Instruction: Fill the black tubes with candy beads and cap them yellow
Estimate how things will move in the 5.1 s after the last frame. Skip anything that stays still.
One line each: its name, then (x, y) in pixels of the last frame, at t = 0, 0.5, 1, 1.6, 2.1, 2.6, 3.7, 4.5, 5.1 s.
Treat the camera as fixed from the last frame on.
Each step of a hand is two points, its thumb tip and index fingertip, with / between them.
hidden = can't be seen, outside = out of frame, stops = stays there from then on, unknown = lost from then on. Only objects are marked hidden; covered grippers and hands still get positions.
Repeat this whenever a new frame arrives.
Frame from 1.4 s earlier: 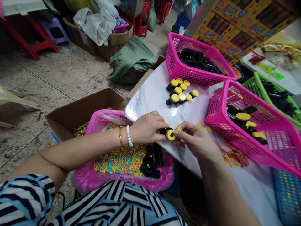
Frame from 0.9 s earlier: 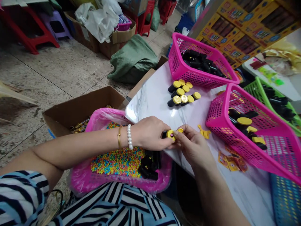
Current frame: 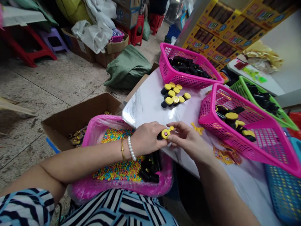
black tube: hidden hidden hidden hidden hidden (140, 163) (138, 157) (165, 132) (160, 131)
yellow flip cap: (197, 129) (197, 129) (197, 129) (197, 129) (197, 128) (199, 130) (198, 131) (171, 132) (169, 129)
left hand: (167, 138)/(167, 134) (168, 139)/(168, 131) (168, 140)/(167, 134) (141, 153)/(139, 153) (144, 174)/(145, 171) (138, 169)/(144, 165) (137, 162)/(145, 158) (166, 138)/(165, 132) (164, 135)/(165, 134)

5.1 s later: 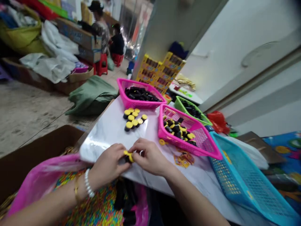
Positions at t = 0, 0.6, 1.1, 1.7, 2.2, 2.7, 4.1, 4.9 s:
black tube: (125, 159) (130, 158) (130, 159) (130, 161) (132, 160) (155, 145) hidden hidden
yellow flip cap: (129, 156) (133, 154) (133, 157) (132, 159) (134, 158) (159, 147) hidden hidden
yellow flip cap: (163, 143) (163, 143) (163, 143) (163, 143) (163, 143) hidden (161, 147) (165, 149)
left hand: (128, 162)/(129, 160) (133, 164)/(132, 155) (132, 163)/(131, 158) (139, 163)/(136, 155) (139, 168)/(135, 165) (133, 169)/(136, 152) (114, 194)/(114, 191) (108, 204)/(113, 203)
right hand: (134, 154)/(128, 153) (133, 148)/(134, 148) (132, 153)/(136, 154) (133, 153)/(136, 154) (129, 161)/(134, 155) (154, 147)/(155, 141) (160, 148)/(162, 141) (161, 149)/(164, 142)

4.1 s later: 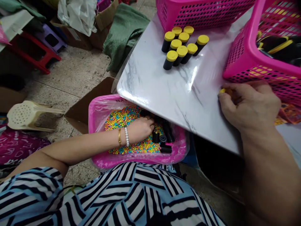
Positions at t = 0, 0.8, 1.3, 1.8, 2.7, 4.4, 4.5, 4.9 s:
black tube: hidden (147, 133) (148, 135) (171, 109) (168, 101) hidden hidden outside
yellow flip cap: (223, 92) (233, 95) (235, 95) (214, 97) (173, 98) hidden hidden outside
left hand: (152, 130)/(151, 129) (147, 135)/(151, 135) (144, 136)/(152, 135) (166, 120)/(171, 108) (174, 96)/(170, 101) unknown
right hand: (222, 93)/(229, 83) (224, 94)/(234, 85) (224, 95)/(235, 85) (209, 96)/(211, 89) (167, 95)/(173, 95) unknown

